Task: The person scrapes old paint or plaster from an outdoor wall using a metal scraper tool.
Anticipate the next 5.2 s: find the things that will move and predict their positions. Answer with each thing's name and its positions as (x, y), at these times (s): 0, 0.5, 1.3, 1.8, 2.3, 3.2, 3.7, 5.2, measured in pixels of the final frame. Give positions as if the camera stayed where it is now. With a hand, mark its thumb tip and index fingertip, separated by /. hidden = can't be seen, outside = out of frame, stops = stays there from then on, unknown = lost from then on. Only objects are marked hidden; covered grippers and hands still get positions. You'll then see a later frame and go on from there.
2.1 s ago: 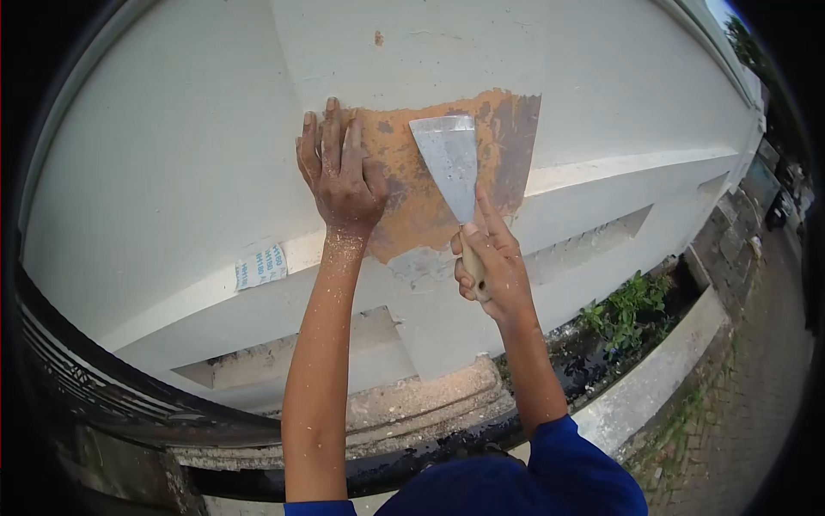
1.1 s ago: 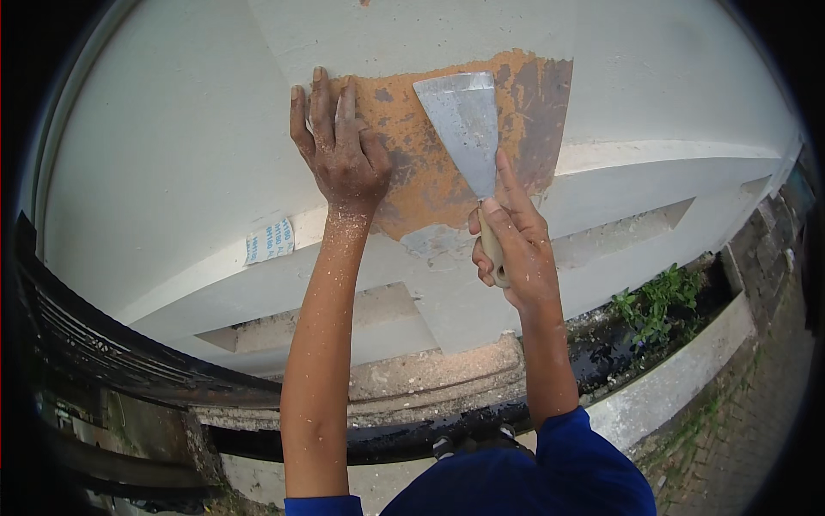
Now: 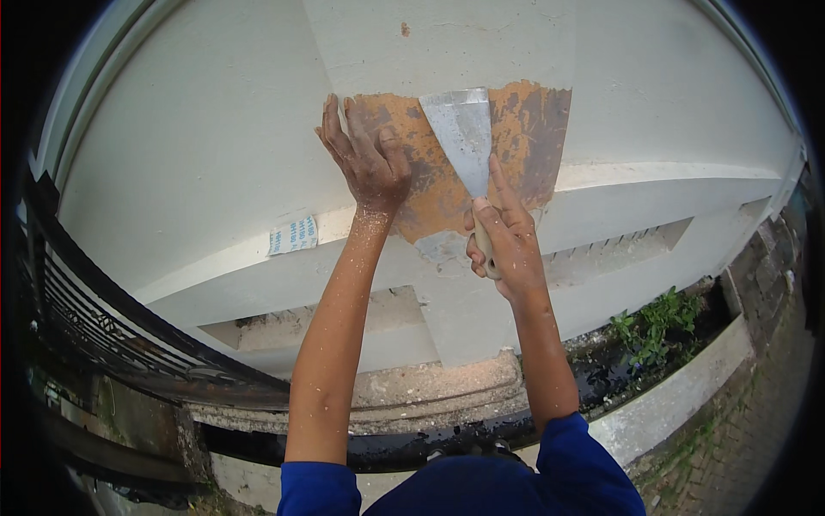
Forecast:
metal paint scraper with beige handle: (470, 169) (465, 193) (564, 451) (572, 488) (563, 500) outside hidden (582, 379)
left hand: (383, 136)/(351, 100) (374, 138)/(343, 104) (531, 182)/(526, 129) (510, 155)/(530, 121) (476, 397)/(471, 386) (425, 476)/(427, 475) (413, 504)/(414, 500) (468, 265)/(455, 221)
right hand: (482, 205)/(495, 168) (472, 219)/(482, 185) (546, 487)/(556, 477) (565, 491)/(574, 490) (548, 495)/(552, 493) outside outside (581, 398)/(588, 381)

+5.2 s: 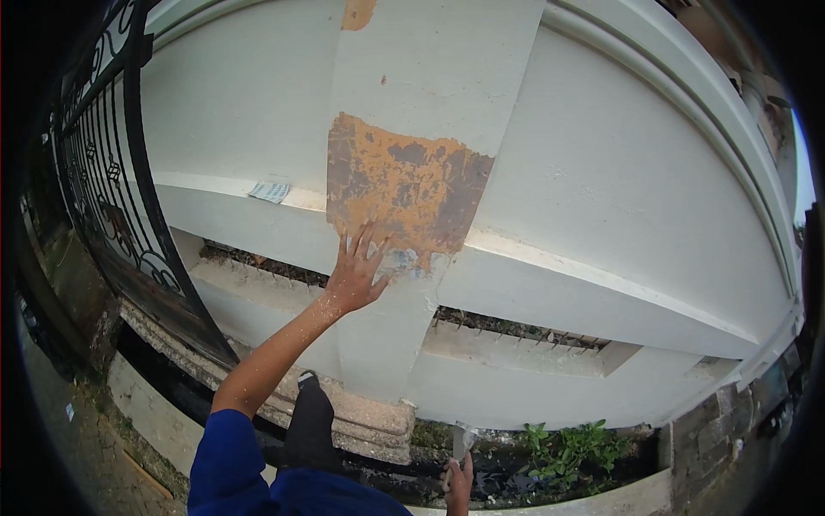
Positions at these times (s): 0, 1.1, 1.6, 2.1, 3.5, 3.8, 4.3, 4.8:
metal paint scraper with beige handle: (460, 449) (495, 326) (465, 343) (455, 262) (473, 225) (473, 226) (492, 220) (490, 232)
left hand: (386, 276)/(389, 235) (421, 130)/(391, 76) (408, 122)/(389, 79) (419, 109)/(427, 71) (408, 110)/(417, 77) stops
right hand: (450, 463)/(466, 455) (467, 341)/(502, 340) (441, 364)/(476, 352) (440, 292)/(468, 270) (472, 248)/(486, 230) (471, 253)/(487, 233) (493, 242)/(507, 227) (493, 250)/(506, 234)

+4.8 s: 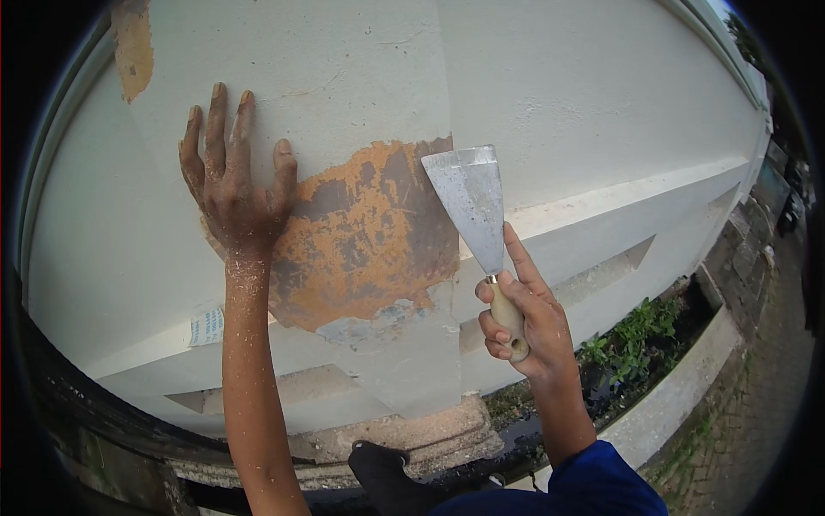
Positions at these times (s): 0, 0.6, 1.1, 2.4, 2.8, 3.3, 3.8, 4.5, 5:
metal paint scraper with beige handle: (482, 239) (489, 235) (492, 217) (480, 220) (479, 225) (486, 238) (480, 224) (458, 229) (460, 232)
right hand: (505, 268)/(500, 225) (513, 270)/(509, 227) (514, 254)/(513, 211) (503, 257)/(501, 214) (502, 262)/(498, 219) (508, 266)/(504, 225) (503, 263)/(500, 219) (483, 265)/(481, 221) (481, 263)/(478, 219)

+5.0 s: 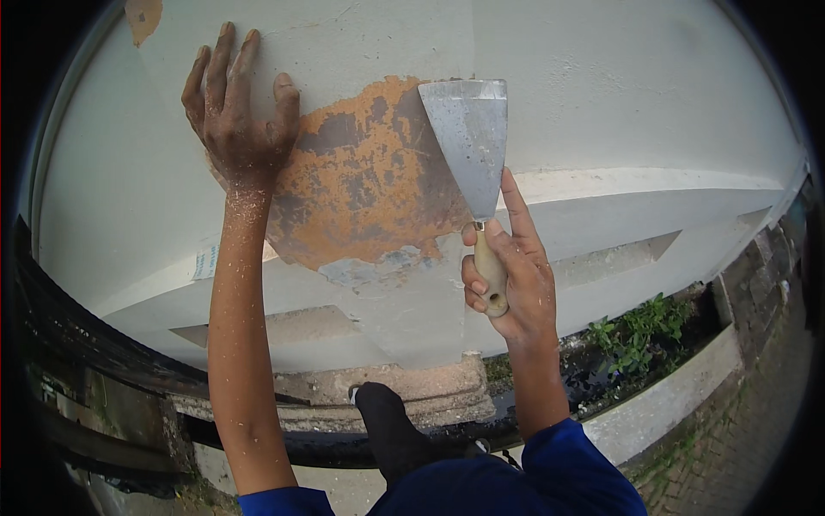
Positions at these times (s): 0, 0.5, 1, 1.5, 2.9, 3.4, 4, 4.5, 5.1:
metal paint scraper with beige handle: (476, 184) (475, 179) (467, 174) (469, 195) (447, 194) (467, 289) (534, 383) (479, 267) (464, 158)
left hand: (274, 77)/(262, 32) (273, 82)/(262, 39) (276, 76)/(264, 33) (275, 82)/(262, 40) (277, 85)/(263, 41) (299, 111)/(275, 55) (305, 101)/(274, 52) (305, 119)/(282, 70) (317, 115)/(310, 72)
right hand: (494, 221)/(498, 174) (492, 224)/(497, 175) (485, 211)/(491, 163) (481, 229)/(488, 181) (459, 227)/(468, 182) (467, 317)/(481, 286) (523, 409)/(542, 384) (485, 315)/(501, 261) (468, 201)/(492, 151)

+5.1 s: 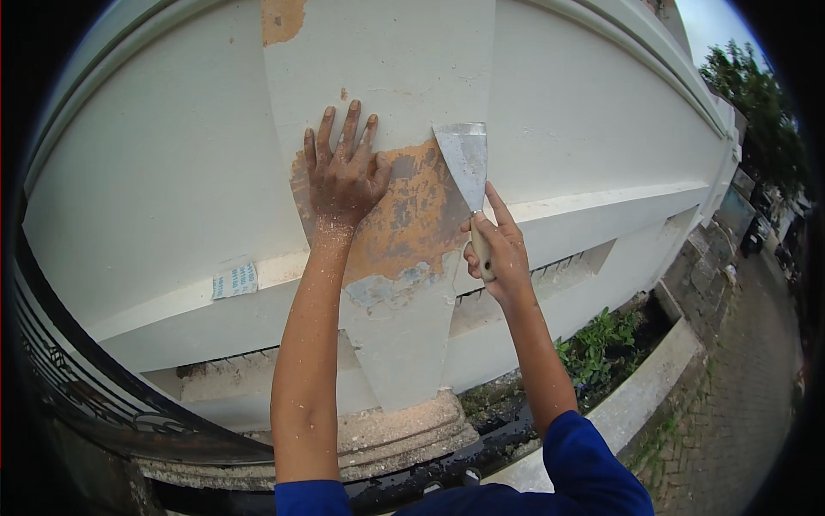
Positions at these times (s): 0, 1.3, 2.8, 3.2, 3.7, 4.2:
metal paint scraper with beige handle: (472, 191) (469, 205) (482, 201) (478, 217) (483, 209) (482, 205)
left hand: (373, 156)/(372, 123) (369, 148)/(356, 109) (401, 59)/(410, 38) (396, 126)/(398, 89) (408, 213)/(406, 190) (404, 217)/(409, 199)
right hand: (480, 215)/(485, 188) (481, 225)/(485, 199) (489, 225)/(496, 200) (487, 241)/(493, 215) (488, 234)/(494, 209) (488, 231)/(497, 202)

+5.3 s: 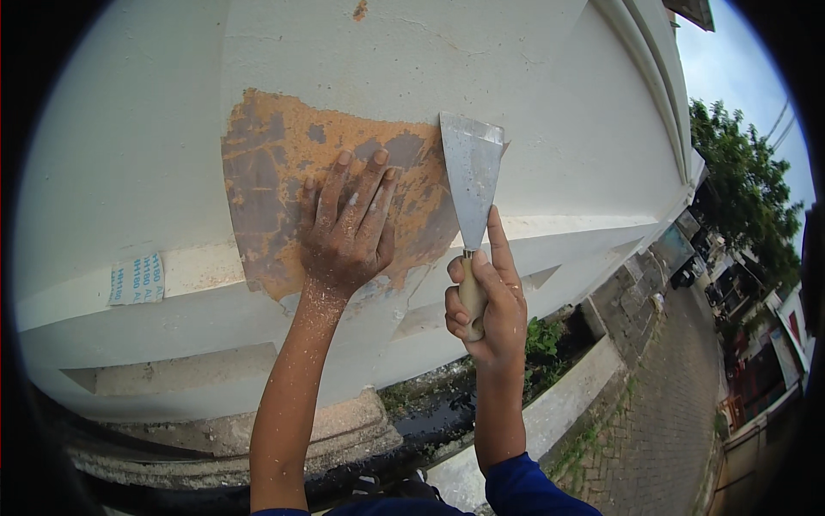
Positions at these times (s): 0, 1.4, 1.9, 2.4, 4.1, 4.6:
metal paint scraper with beige handle: (472, 218) (457, 249) (461, 225) (449, 254) (457, 224) (455, 232)
left hand: (370, 211)/(389, 172) (362, 212)/(382, 182) (366, 211)/(386, 182) (367, 212)/(386, 185) (367, 210)/(382, 190) (371, 210)/(380, 191)
right hand: (478, 258)/(483, 220) (469, 281)/(472, 241) (470, 260)/(475, 219) (457, 288)/(463, 248) (465, 259)/(471, 219) (466, 270)/(471, 226)

